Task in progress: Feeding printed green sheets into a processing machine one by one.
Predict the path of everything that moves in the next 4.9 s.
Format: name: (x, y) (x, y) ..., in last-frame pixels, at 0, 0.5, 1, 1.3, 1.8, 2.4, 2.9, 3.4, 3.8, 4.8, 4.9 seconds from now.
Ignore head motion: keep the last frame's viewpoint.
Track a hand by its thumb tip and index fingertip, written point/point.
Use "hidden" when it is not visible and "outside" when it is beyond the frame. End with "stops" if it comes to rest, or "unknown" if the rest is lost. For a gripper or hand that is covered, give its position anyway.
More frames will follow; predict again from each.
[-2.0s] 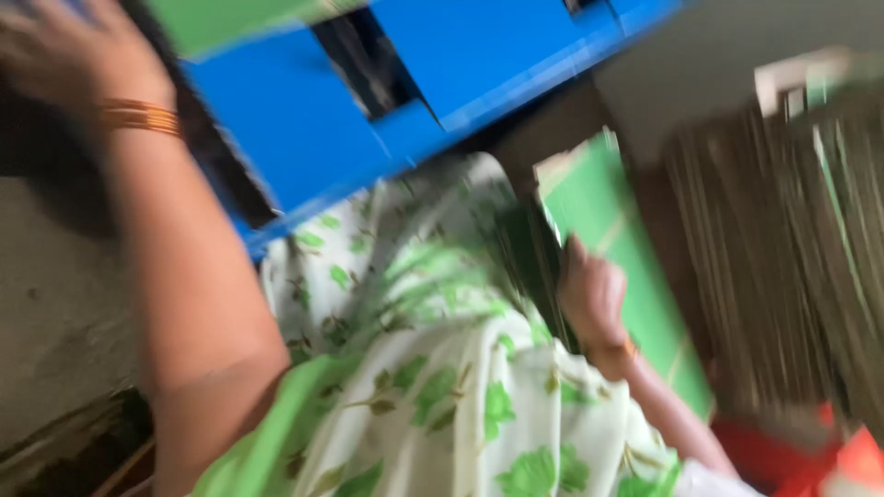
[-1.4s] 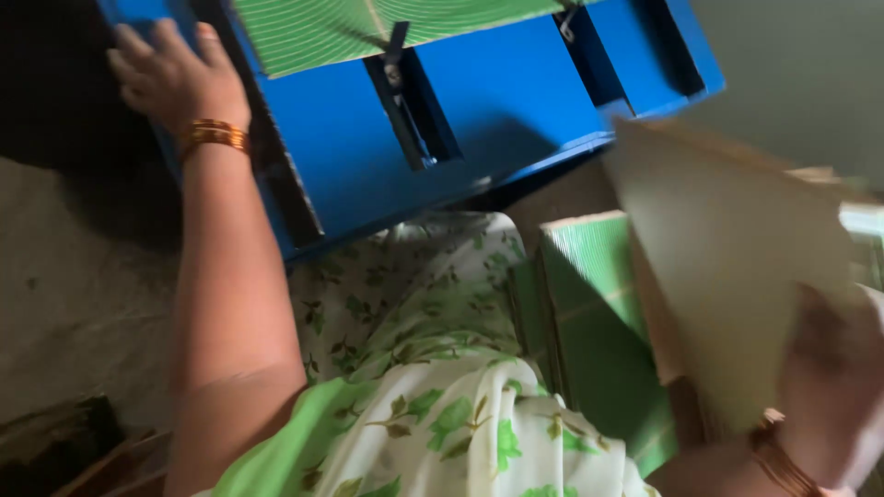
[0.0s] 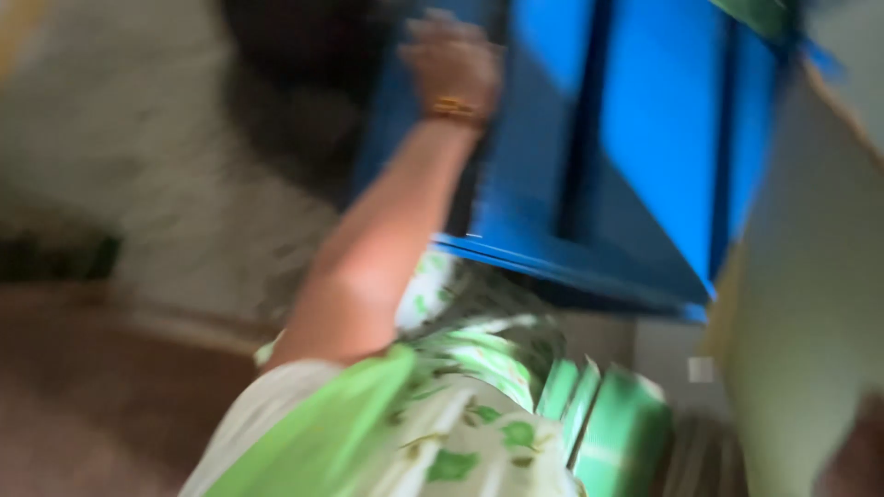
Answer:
green printed sheet: hidden hidden hidden (705, 51) (707, 85) (629, 118) (610, 127) (613, 115) (629, 84) outside outside
left hand: (493, 43)/(458, 18) (487, 30)/(459, 14) (495, 30)/(466, 14) (496, 26)/(464, 9) (508, 19)/outside (560, 74)/(532, 79) (564, 73)/(530, 86) (571, 67)/(560, 51) (576, 57)/(573, 0) (578, 60)/(586, 11) (573, 65)/(582, 19)

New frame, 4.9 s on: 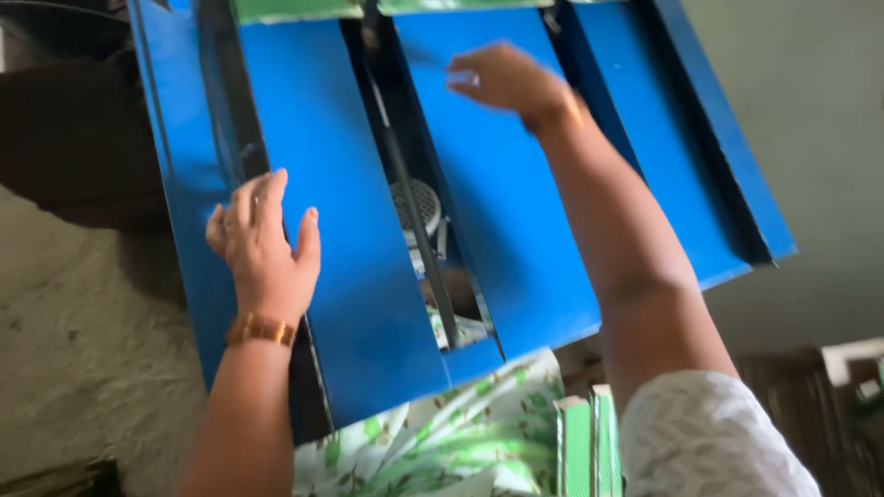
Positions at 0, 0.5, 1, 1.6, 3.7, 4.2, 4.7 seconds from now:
green printed sheet: hidden outside outside outside (375, 364) (375, 364) hidden
green printed sheet: hidden hidden hidden hidden outside outside (670, 459)
left hand: (312, 213)/(284, 173) (310, 220)/(293, 197) (291, 221)/(300, 211) (285, 205)/(279, 192) unknown
right hand: (454, 89)/(454, 61) outside/(611, 482) (610, 469)/(651, 460) outside/(663, 479) (617, 436)/(697, 424) (553, 482)/(596, 454) outside

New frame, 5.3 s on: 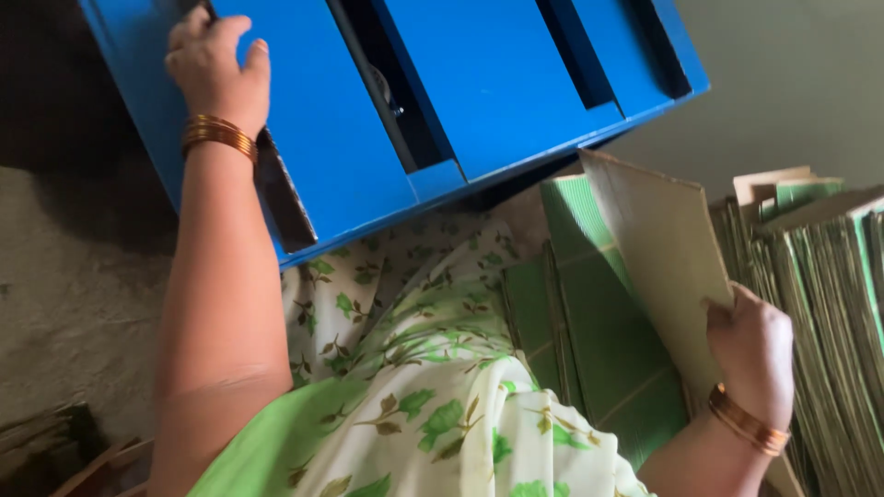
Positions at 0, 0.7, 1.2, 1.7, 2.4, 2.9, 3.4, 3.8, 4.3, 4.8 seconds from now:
green printed sheet: (670, 276) (726, 285) (799, 13) outside outside (421, 72) (421, 72) (421, 72) (421, 72) hidden
green printed sheet: (608, 331) (608, 331) (608, 331) (608, 331) (608, 331) (608, 331) (631, 299) (626, 310) (627, 304) (614, 307)
left hand: (258, 45)/(246, 21) (268, 53)/(255, 36) (267, 36)/(253, 19) outside (256, 42)/(258, 29) (254, 32)/(255, 20) (241, 29)/(260, 23) (239, 37)/(248, 25) (275, 44)/(268, 32) (272, 48)/(269, 39)
right hand: (711, 297)/(722, 285) (788, 320)/(795, 311) (812, 145)/(789, 101) outside (475, 27)/outside (570, 186)/(624, 137) (561, 263)/(589, 243) (577, 296)/(576, 300) (589, 295)/(592, 297) (568, 296)/(574, 297)

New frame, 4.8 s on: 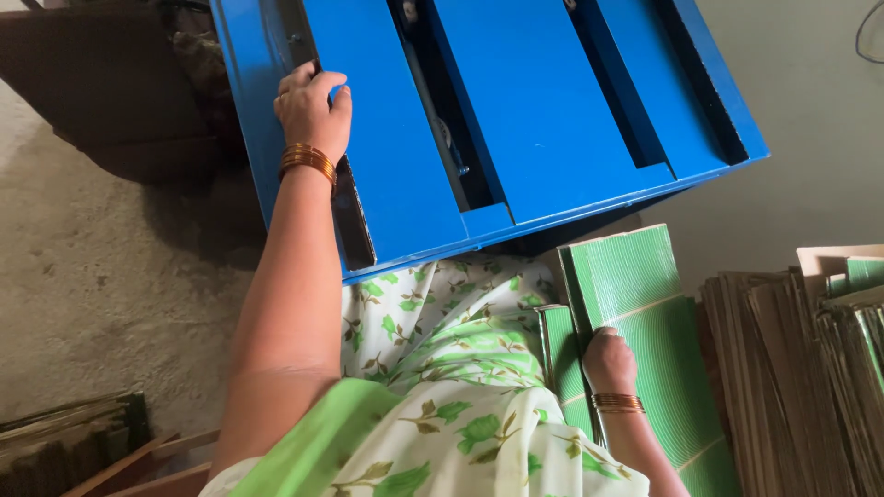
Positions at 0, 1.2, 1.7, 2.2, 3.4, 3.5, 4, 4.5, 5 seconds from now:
green printed sheet: (646, 352) (833, 298) (696, 186) (482, 13) (509, 78) (509, 81) (481, 126) (481, 126) hidden
green printed sheet: hidden (669, 252) (669, 252) (669, 252) (669, 252) (669, 252) (669, 252) (676, 337) (644, 360)
left hand: (346, 91)/(344, 83) (340, 90)/(337, 82) (324, 67)/(301, 33) (308, 47)/(291, 14) (355, 84)/(351, 97) (353, 80)/(358, 90) (321, 67)/(307, 64) (333, 82)/(328, 65) (351, 87)/(346, 76)
right hand: (598, 338)/(604, 340) outside unknown

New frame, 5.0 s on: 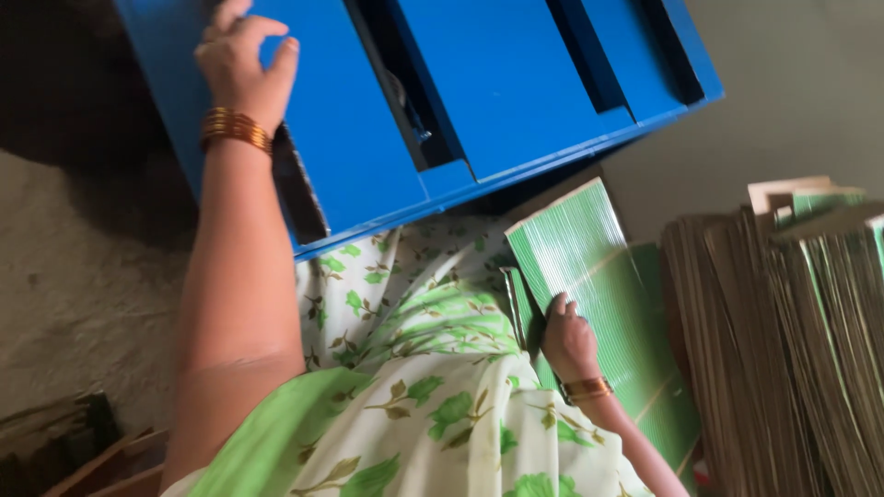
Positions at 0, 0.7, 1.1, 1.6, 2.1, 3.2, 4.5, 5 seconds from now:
green printed sheet: (601, 318) (589, 320) (592, 313) (816, 187) hidden outside hidden hidden
green printed sheet: hidden hidden hidden (596, 339) (596, 339) (596, 339) (649, 316) (614, 333)
left hand: (288, 46)/(280, 33) (278, 32)/(263, 13) (278, 32)/(266, 20) (275, 27)/(268, 16) outside outside/(284, 44) unknown
right hand: (552, 321)/(565, 293) (555, 327)/(571, 298) (577, 324)/(579, 311) (865, 332)/(862, 341) unknown

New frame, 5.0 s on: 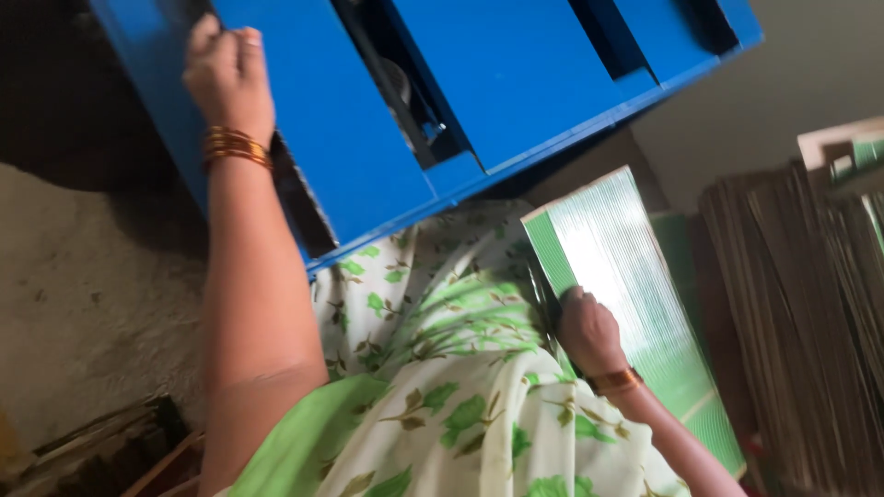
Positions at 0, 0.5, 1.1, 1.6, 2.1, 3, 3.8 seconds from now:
green printed sheet: (628, 311) (624, 309) (623, 308) (505, 177) outside outside hidden
left hand: (250, 29)/(249, 37) (257, 43)/(261, 51) (259, 46)/(265, 57) (259, 41)/(264, 46) (218, 27)/outside (259, 48)/(267, 44) (276, 43)/(273, 51)
right hand: (567, 307)/(572, 304) (570, 313)/(580, 309) (584, 317)/(591, 313) unknown

